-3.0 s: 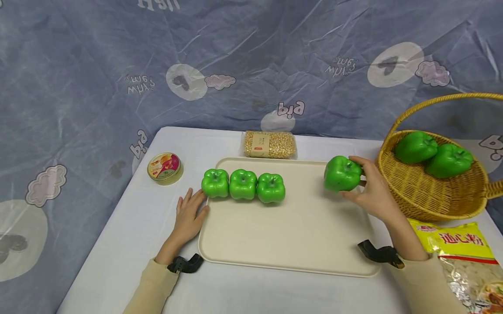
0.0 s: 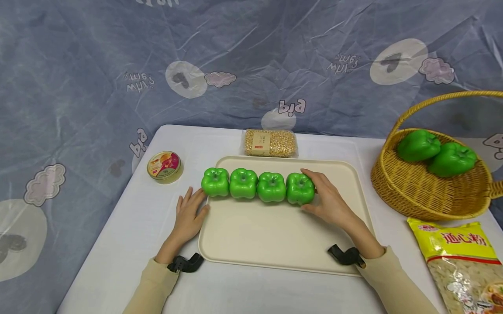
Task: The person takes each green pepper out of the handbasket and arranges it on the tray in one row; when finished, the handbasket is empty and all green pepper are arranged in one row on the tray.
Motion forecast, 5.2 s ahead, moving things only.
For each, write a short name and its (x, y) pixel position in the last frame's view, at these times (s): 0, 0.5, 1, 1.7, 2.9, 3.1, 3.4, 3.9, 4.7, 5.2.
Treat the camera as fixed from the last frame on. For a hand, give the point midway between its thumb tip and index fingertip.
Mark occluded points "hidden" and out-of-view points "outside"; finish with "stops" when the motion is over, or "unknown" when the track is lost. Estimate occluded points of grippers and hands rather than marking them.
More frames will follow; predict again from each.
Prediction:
right hand: (308, 189) (312, 187) (339, 174) (461, 139) (492, 137) (489, 140) (487, 143) (479, 147) (467, 155) (464, 154)

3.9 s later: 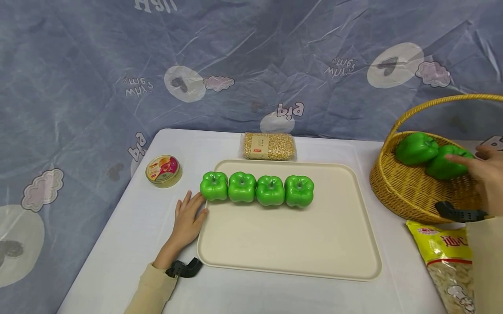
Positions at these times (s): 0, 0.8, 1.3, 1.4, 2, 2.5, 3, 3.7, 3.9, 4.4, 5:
green bell pepper: (450, 162) (447, 163) (445, 164) (446, 164) (441, 164) (449, 165) (464, 165) (422, 171) (394, 176) (340, 189) (332, 193)
right hand: (476, 149) (465, 157) (461, 156) (462, 157) (462, 156) (472, 157) (486, 156) (441, 167) (408, 172) (351, 187) (342, 192)

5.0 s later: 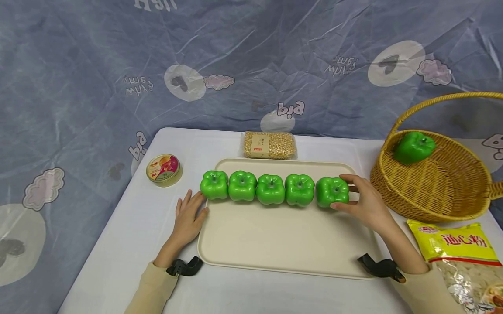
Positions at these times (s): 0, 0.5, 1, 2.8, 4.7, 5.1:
right hand: (343, 191) (340, 191) (340, 191) (478, 126) (430, 139) (433, 139)

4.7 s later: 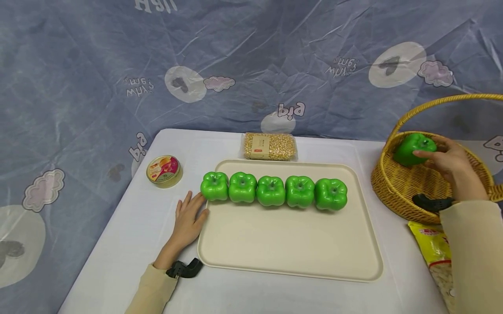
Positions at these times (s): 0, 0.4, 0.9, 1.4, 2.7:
green bell pepper: (415, 149) (418, 148) (430, 146) (440, 157) (367, 193)
right hand: (431, 141) (434, 140) (453, 139) (463, 154) (382, 189)

